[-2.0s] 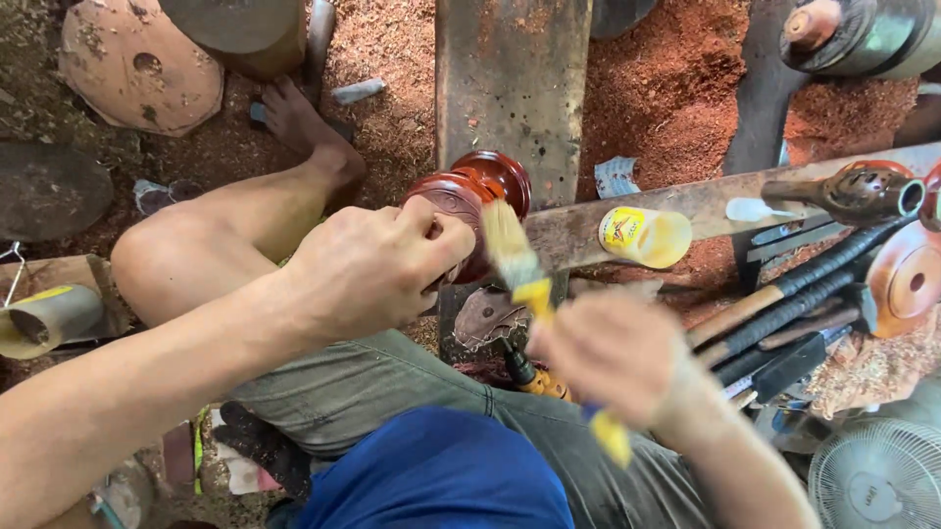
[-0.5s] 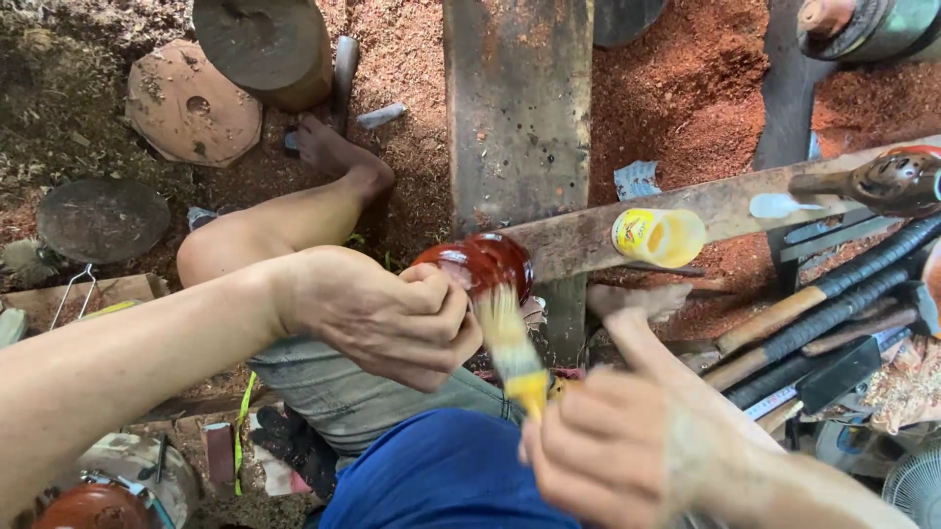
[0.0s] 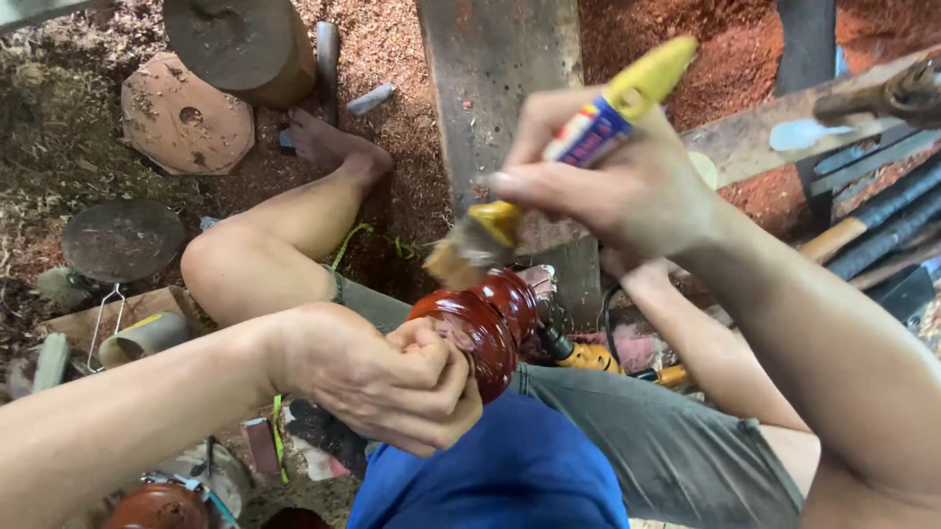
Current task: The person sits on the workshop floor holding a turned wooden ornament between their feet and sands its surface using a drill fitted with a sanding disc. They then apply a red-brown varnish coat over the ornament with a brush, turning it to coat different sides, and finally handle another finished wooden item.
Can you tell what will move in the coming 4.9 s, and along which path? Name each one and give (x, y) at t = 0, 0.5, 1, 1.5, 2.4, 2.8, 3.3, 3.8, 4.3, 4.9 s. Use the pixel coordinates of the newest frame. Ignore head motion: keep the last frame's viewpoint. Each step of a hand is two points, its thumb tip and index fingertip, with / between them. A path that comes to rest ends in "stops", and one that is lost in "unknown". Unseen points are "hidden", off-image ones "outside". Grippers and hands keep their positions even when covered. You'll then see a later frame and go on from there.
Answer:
ribbed red-brown turned wooden ornament: (473, 326) (466, 305) (463, 231) (455, 204) (458, 198) (456, 173) (467, 177) (469, 166) (430, 173) (458, 230)
paintbrush with yellow and blue handle: (559, 159) (645, 289) (576, 325) (554, 332) (572, 258) (499, 345) (511, 302) (581, 218) (566, 328) (736, 340)
left hand: (423, 384)/(455, 393) (410, 348)/(440, 357) (421, 290)/(438, 271) (439, 238)/(439, 202) (456, 228)/(401, 175) (451, 173)/(395, 155) (423, 136)/(400, 144) (379, 125)/(399, 143) (338, 159)/(358, 177) (385, 205)/(440, 185)
right hand: (502, 195)/(522, 200) (552, 289)/(562, 295) (527, 306)/(541, 310) (528, 297)/(544, 313) (570, 228)/(586, 242) (512, 334)/(510, 329) (499, 305)/(513, 321) (544, 220)/(555, 221) (529, 363)/(530, 348) (736, 353)/(750, 333)

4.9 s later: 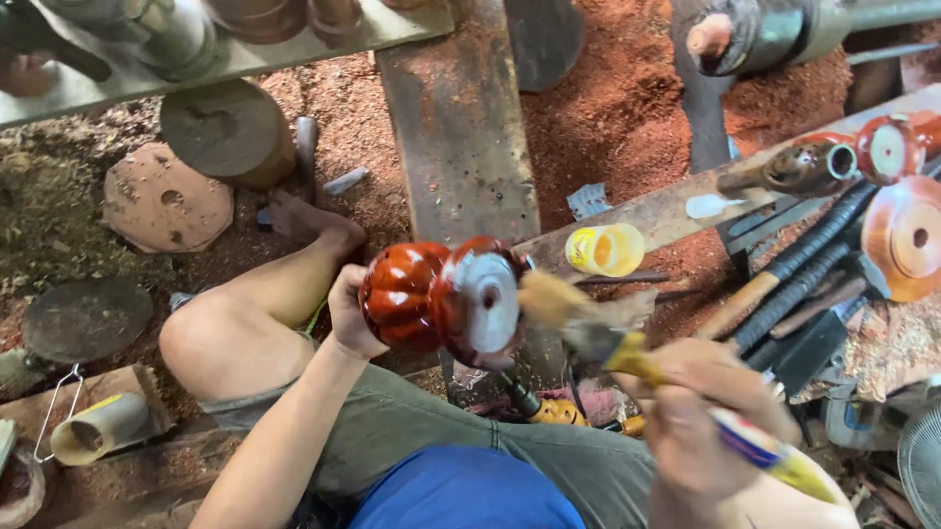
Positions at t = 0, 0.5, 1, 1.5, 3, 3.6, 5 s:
ribbed red-brown turned wooden ornament: (438, 298) (516, 343) (506, 295) (492, 131) (487, 37) (539, 64) (539, 64)
paintbrush with yellow and blue handle: (676, 385) (722, 389) (836, 346) (785, 354) (684, 286) (665, 297) (665, 297)
left hand: (368, 275)/(420, 255) (436, 361)/(483, 349) (471, 362)/(487, 331) (461, 129)/(467, 114) (488, 107)/(454, 64) (453, 239)/(433, 237) (542, 432)/(565, 386)
right hand: (683, 396)/(693, 378) (694, 373)/(692, 376) (851, 356)/(839, 368) (802, 350)/(786, 355) (680, 288)/(680, 281) (708, 344)/(745, 320) (571, 428)/(607, 415)

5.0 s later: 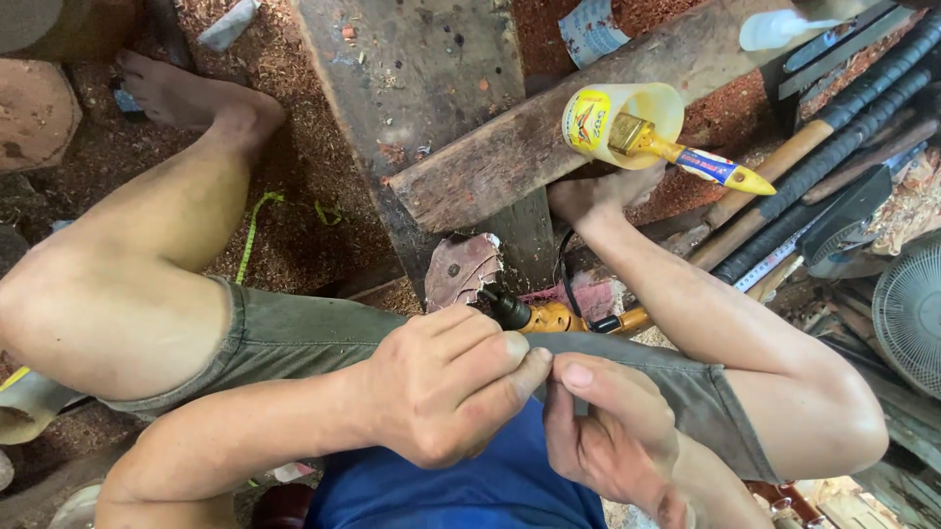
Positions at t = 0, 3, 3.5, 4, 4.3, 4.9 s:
slender glossy orange-red wooden vase with holes: hidden hidden outside outside (869, 484) (852, 512)
right hand: (554, 371)/(602, 372) (881, 97)/(908, 86) outside (876, 316)/(871, 294) (747, 447)/(781, 399) (691, 414)/(742, 370)

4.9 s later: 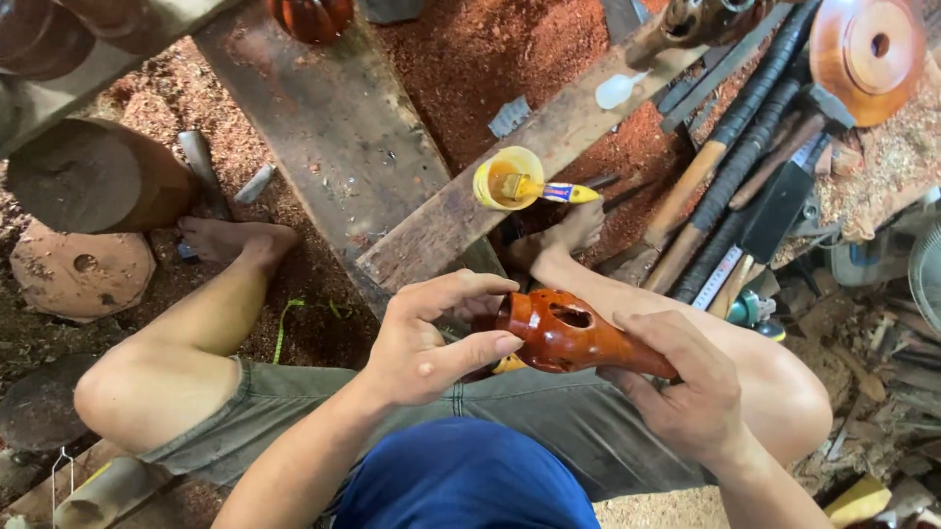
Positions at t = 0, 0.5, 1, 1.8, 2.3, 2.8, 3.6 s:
slender glossy orange-red wooden vase with holes: (581, 335) (600, 332) (596, 342) (552, 354) (707, 389) (662, 348) (390, 325)
left hand: (509, 345)/(512, 291) (444, 320)/(443, 275) (492, 314)/(497, 290) (458, 311)/(480, 298) unknown
right hand: (609, 371)/(629, 317) (642, 372)/(670, 333) (641, 378)/(665, 334) (569, 375)/(595, 338) (675, 390)/(736, 348) (657, 384)/(713, 362) (459, 368)/(446, 368)

